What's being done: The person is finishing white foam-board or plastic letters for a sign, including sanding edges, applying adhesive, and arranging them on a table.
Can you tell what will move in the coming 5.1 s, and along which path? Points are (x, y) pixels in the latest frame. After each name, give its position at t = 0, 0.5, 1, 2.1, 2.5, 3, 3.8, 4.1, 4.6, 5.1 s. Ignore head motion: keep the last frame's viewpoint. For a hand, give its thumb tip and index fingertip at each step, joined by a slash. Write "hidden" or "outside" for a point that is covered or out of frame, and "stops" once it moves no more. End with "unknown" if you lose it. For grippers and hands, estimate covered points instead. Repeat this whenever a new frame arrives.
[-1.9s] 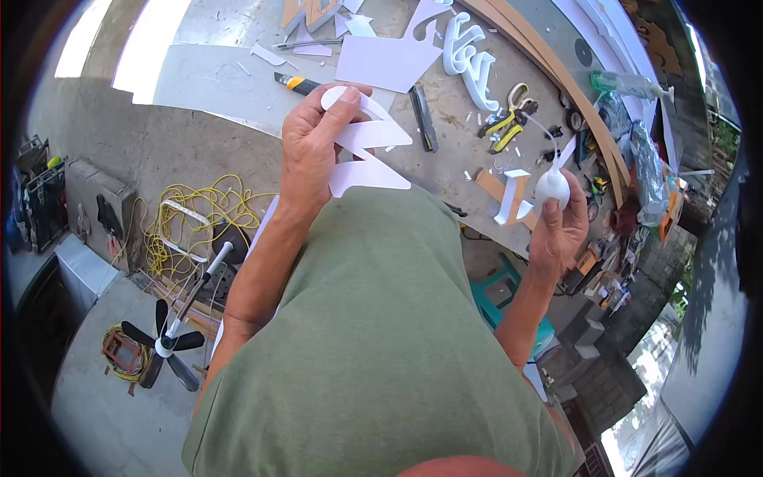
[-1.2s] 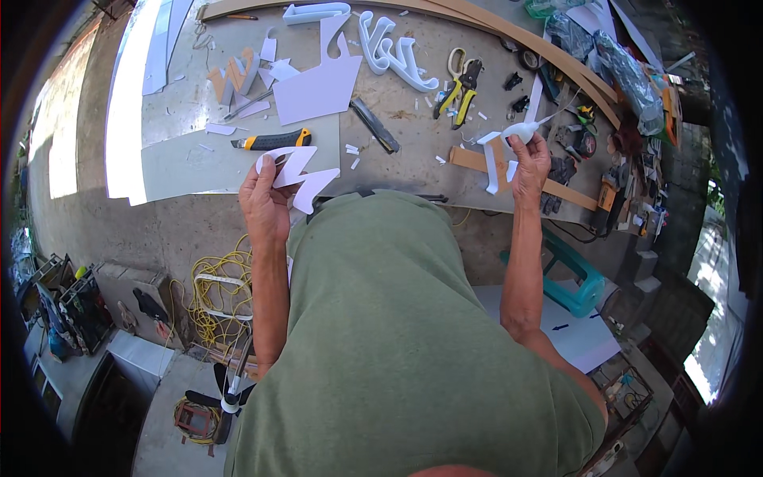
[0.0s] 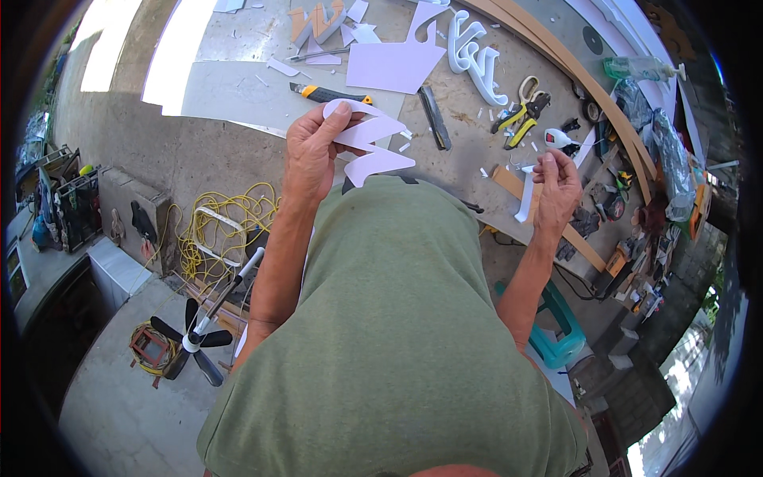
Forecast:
flat white letter W cutout: (367, 135) (398, 155) (407, 139) (404, 140) (401, 150) (392, 109) (334, 142) (344, 159) (387, 184) (403, 186)
folded dark sandpaper strip: (434, 117) (434, 117) (434, 117) (434, 117) (434, 117) (434, 117) (434, 117) (434, 117) (459, 142) (445, 147)
left hand: (342, 107)/(356, 109) (387, 122)/(398, 127) (371, 128)/(385, 132) (385, 131)/(391, 119) (386, 142)/(385, 123) (336, 101)/(370, 96) (331, 130)/(331, 118) (332, 148)/(332, 132) (385, 169)/(386, 148) (413, 167)/(410, 151)
right hand: (547, 155)/(546, 150) (436, 154)/(430, 154) (450, 143)/(440, 144) (440, 155)/(431, 149) (429, 167)/(422, 159) (430, 124)/(422, 123) (418, 139)/(419, 137) (430, 122)/(441, 107) (464, 142)/(458, 123) (449, 156)/(441, 122)

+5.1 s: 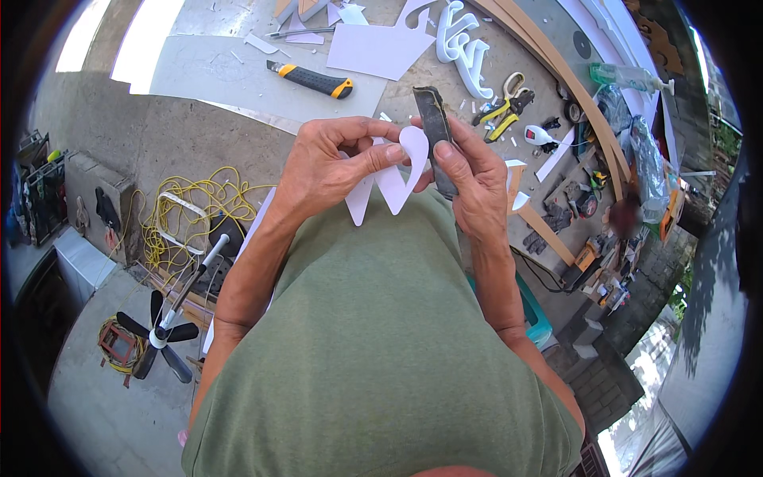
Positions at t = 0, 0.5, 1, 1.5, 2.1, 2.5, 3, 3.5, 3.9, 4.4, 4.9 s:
flat white letter W cutout: (386, 176) (399, 160) (395, 154) (396, 141) (404, 161) (401, 160) (398, 155) (396, 157) (394, 157) (400, 160) (405, 156)
folded dark sandpaper strip: (436, 138) (449, 126) (453, 121) (440, 123) (466, 132) (451, 144) (458, 126) (460, 127) (465, 133) (453, 130) (429, 106)
left hand: (399, 157)/(395, 139) (403, 137)/(407, 128) (403, 131)/(405, 124) (399, 116)/(402, 110) (419, 137)/(420, 130) (415, 137)/(417, 131) (412, 131)/(411, 127) (413, 128)/(410, 130) (407, 126)/(408, 133) (415, 131)/(415, 136) (422, 124)/(423, 133)
right hand: (439, 148)/(432, 111) (454, 127)/(442, 110) (444, 131)/(442, 104) (435, 126)/(429, 105) (474, 131)/(455, 91) (449, 156)/(428, 107) (454, 147)/(442, 109) (454, 145)/(450, 113) (461, 141)/(449, 139) (453, 143)/(457, 114) (435, 139)/(432, 99)

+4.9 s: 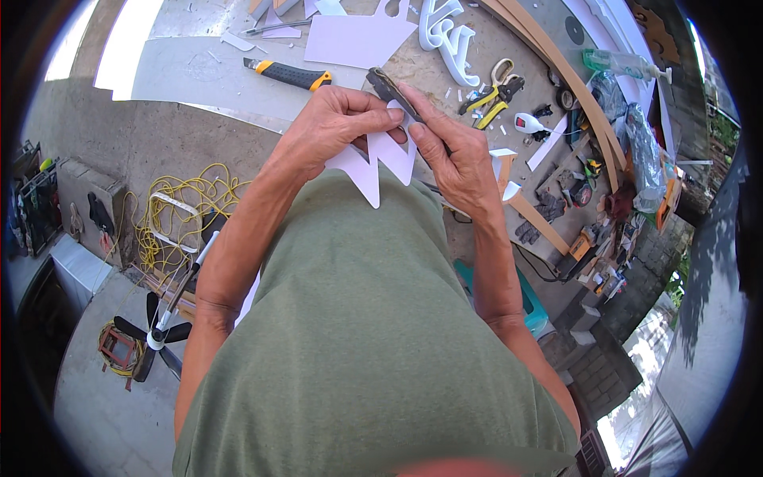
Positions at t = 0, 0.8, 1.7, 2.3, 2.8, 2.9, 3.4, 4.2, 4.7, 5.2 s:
flat white letter W cutout: (383, 151) (383, 155) (381, 142) (374, 146) (364, 130) (362, 130) (362, 138) (361, 136) (362, 130) (366, 121)
folded dark sandpaper strip: (398, 100) (395, 99) (397, 89) (390, 85) (385, 83) (400, 113) (377, 85) (384, 82) (400, 110) (440, 86)
left hand: (400, 117)/(402, 126) (398, 122)/(400, 132) (389, 99)/(391, 113) (386, 108)/(387, 117) (378, 95)/(382, 106) (377, 94)/(381, 103) (378, 105)/(379, 112) (380, 102)/(379, 107) (378, 97)/(376, 103) (363, 100)/(371, 92)
right hand: (413, 132)/(410, 90) (416, 133)/(406, 95) (416, 124)/(409, 82) (417, 123)/(408, 76) (413, 127)/(394, 81) (416, 129)/(400, 84) (413, 121)/(393, 75) (411, 112)/(395, 65) (417, 123)/(401, 77) (462, 95)/(448, 65)

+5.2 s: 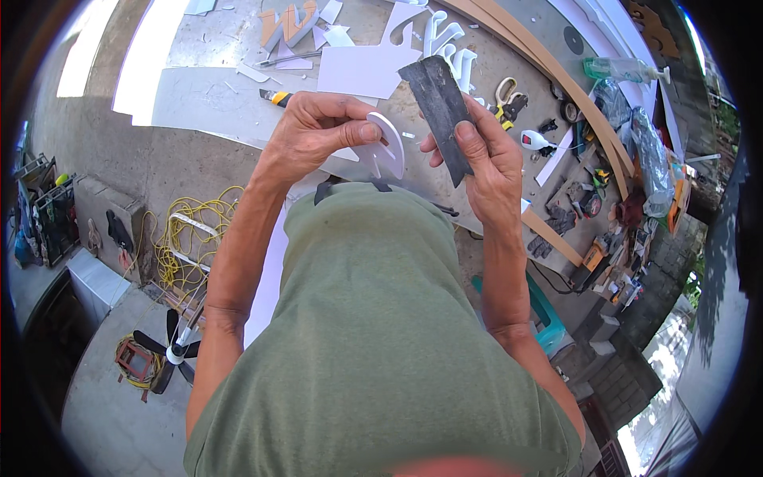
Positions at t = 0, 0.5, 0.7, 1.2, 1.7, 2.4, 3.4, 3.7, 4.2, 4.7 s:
flat white letter W cutout: (377, 153) (386, 152) (386, 148) (377, 48) (352, 20) (414, 20) (424, 37) (424, 40) (423, 39) (430, 60)
folded dark sandpaper strip: (442, 116) (424, 112) (428, 106) (453, 66) (464, 57) (455, 61) (453, 87) (452, 98) (457, 110) (470, 132)
left hand: (373, 134)/(380, 125) (400, 138)/(394, 126) (398, 117)/(393, 95) (404, 113)/(397, 86) (386, 50)/(392, 41) (440, 59)/(436, 50) (452, 76)/(445, 71) (453, 84)/(449, 78) (446, 84)/(442, 77) (443, 105)/(443, 94)
right hand: (463, 124)/(449, 94) (411, 140)/(432, 94) (415, 129)/(430, 95) (432, 68)/(441, 61) (455, 67)/(470, 37) (456, 75)/(465, 42) (449, 109)/(475, 74) (456, 112)/(476, 76) (464, 128)/(469, 88) (478, 142)/(469, 103)

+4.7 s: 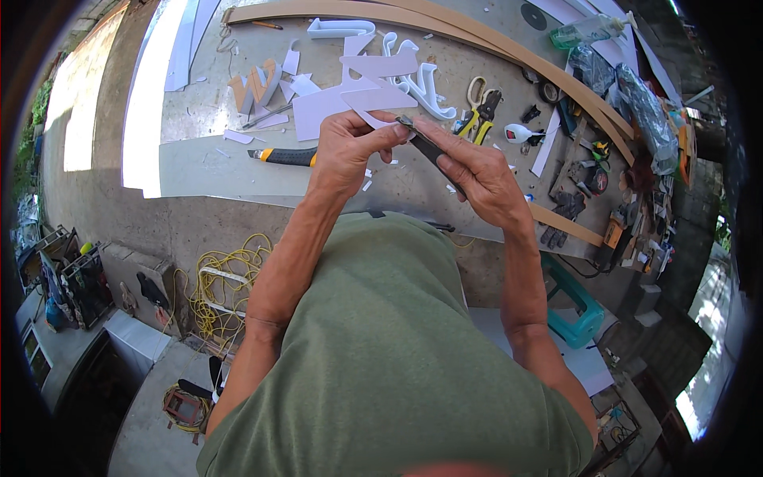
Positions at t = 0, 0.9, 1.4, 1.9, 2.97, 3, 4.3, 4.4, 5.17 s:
flat white letter W cutout: (376, 93) (378, 88) (350, 83) (355, 79) (360, 79) (360, 77) (372, 86) (365, 87) (350, 83)
folded dark sandpaper strip: (430, 151) (419, 139) (439, 167) (401, 116) (403, 115) (402, 125) (420, 138) (417, 134) (389, 89)
left hand: (399, 133)/(399, 121) (402, 133)/(404, 125) (379, 121)/(381, 110) (388, 106)/(388, 99) (395, 109)/(392, 103) (394, 109)/(391, 103) (405, 125)/(400, 115) (404, 124)/(399, 116) (374, 100)/(376, 94)
right hand: (440, 159)/(421, 123) (434, 156)/(415, 119) (450, 173)/(439, 141) (404, 145)/(413, 101) (408, 142)/(419, 98) (408, 146)/(418, 102) (433, 153)/(426, 113) (429, 152)/(421, 115) (389, 134)/(400, 91)

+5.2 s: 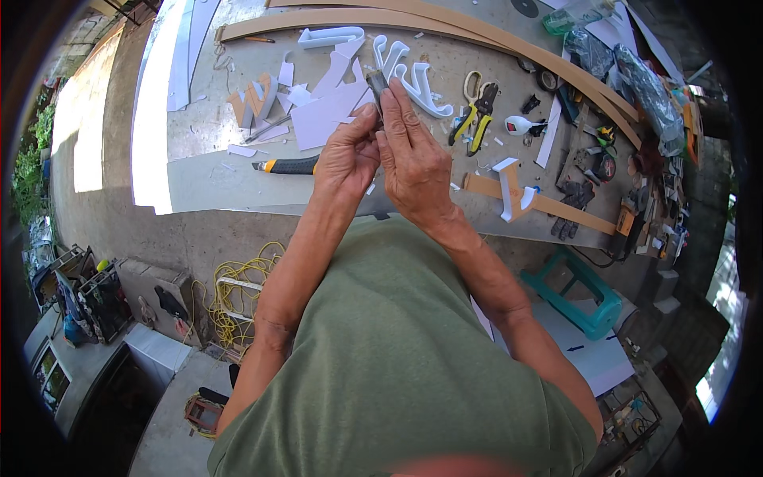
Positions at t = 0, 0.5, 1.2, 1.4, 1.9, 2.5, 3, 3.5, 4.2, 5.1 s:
flat white letter W cutout: (343, 92) (348, 85) (348, 90) (347, 88) (348, 88) (347, 93) (338, 91) (348, 111) (361, 171) (369, 196)
folded dark sandpaper strip: (379, 95) (388, 94) (390, 126) (389, 109) (389, 98) (393, 116) (430, 122) (413, 101) (399, 125) (444, 130)
left hand: (367, 106)/(370, 100) (374, 102)/(378, 96) (379, 105)/(380, 100) (381, 109)/(383, 104) (381, 111)/(382, 105) (383, 116)/(382, 110) (353, 114)/(358, 107) (374, 127)/(378, 109) (369, 172)/(368, 143) (379, 179)/(373, 165)
right hand: (384, 139)/(389, 96) (393, 134)/(402, 91) (400, 140)/(404, 98) (401, 130)/(403, 91) (403, 127)/(404, 87) (405, 142)/(406, 100) (431, 131)/(433, 102) (400, 119)/(423, 76) (400, 150)/(400, 96) (434, 149)/(435, 110)

